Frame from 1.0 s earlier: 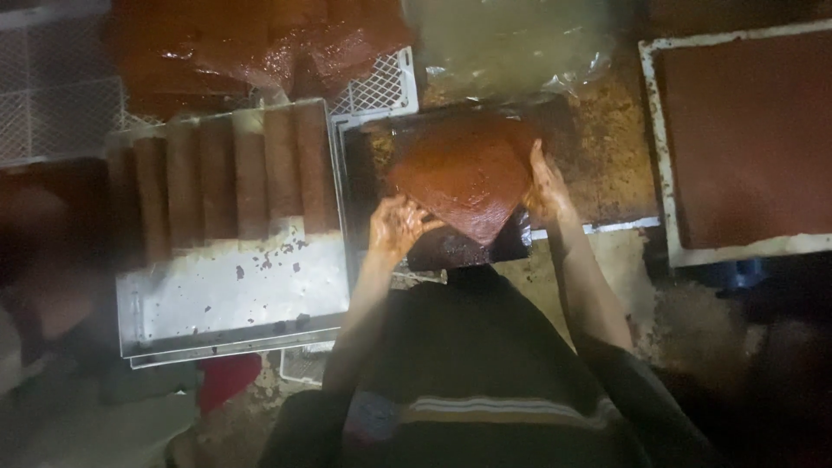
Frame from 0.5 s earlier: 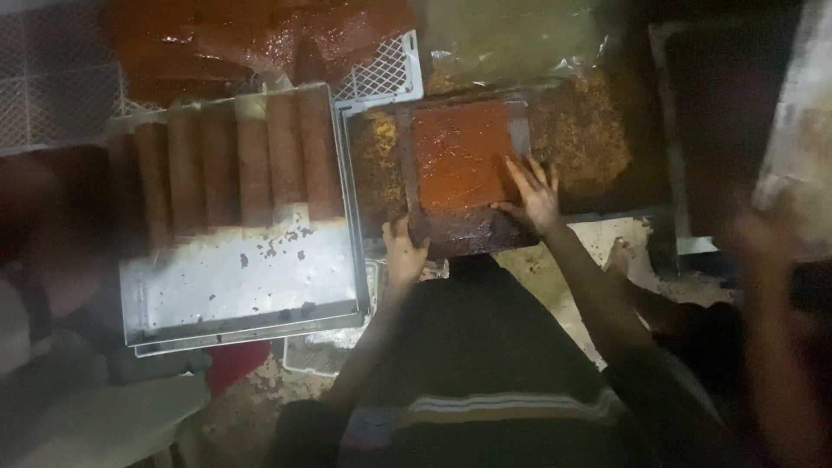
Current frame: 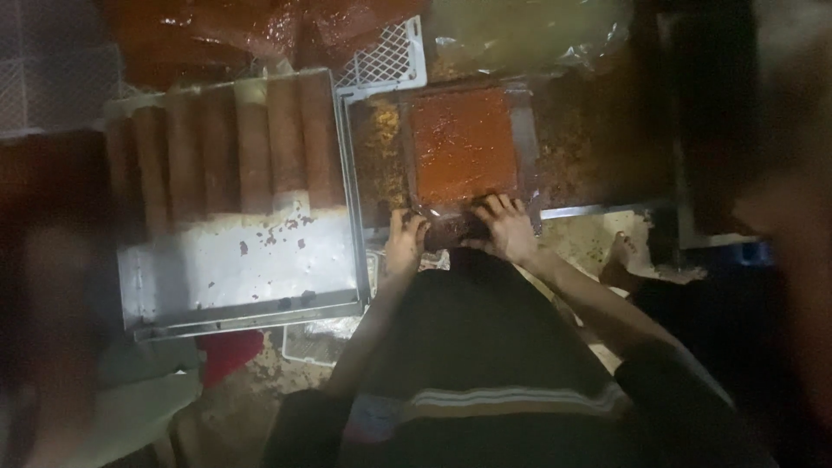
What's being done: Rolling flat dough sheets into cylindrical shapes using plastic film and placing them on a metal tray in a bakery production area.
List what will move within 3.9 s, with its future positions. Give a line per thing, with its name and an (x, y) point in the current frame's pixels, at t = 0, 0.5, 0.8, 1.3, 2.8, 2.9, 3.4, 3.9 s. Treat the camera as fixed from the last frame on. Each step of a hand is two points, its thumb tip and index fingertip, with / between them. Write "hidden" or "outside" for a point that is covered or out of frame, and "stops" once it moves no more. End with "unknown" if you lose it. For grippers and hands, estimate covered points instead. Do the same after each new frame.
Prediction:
reddish-brown dough sheet: (464, 149) (463, 138) (464, 135) (462, 129) (486, 117) (476, 133) (475, 182) (477, 180)
clear plastic film sheet: (468, 159) (471, 135) (470, 132) (470, 128) (482, 97) (468, 109) (467, 144) (466, 157)
left hand: (428, 223)/(425, 221) (441, 193)/(431, 179) (443, 180)/(443, 186) (466, 199)/(468, 174) (493, 155)/(471, 135) (481, 181)/(474, 172) (457, 208)/(455, 182) (460, 194)/(440, 184)
right hand: (463, 240)/(473, 206) (454, 173)/(474, 167) (459, 171)/(484, 168) (463, 156)/(483, 159) (492, 150)/(520, 111) (479, 163)/(495, 117) (497, 192)/(486, 168) (480, 171)/(494, 163)

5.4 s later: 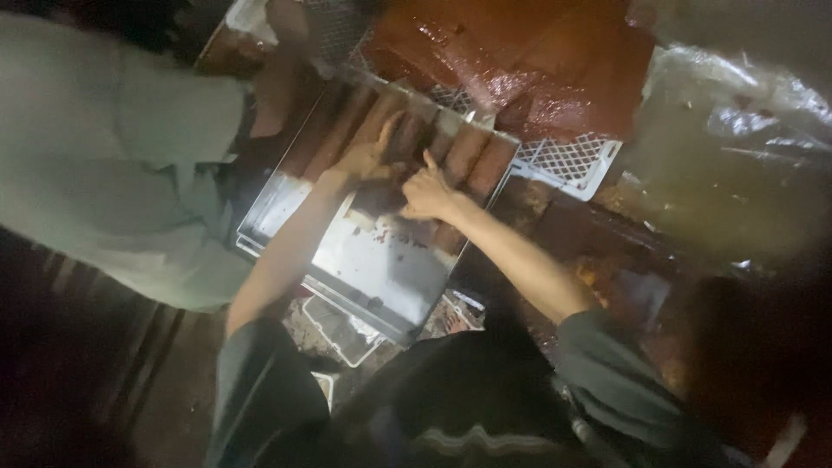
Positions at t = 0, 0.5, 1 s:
reddish-brown dough sheet: (404, 146) (409, 132) (421, 142)
clear plastic film sheet: (404, 146) (409, 132) (421, 142)
left hand: (407, 166)/(399, 113) (414, 148)/(415, 100) (430, 140)/(424, 101)
right hand: (404, 210)/(411, 198) (394, 191)/(382, 168) (446, 223)/(445, 208)

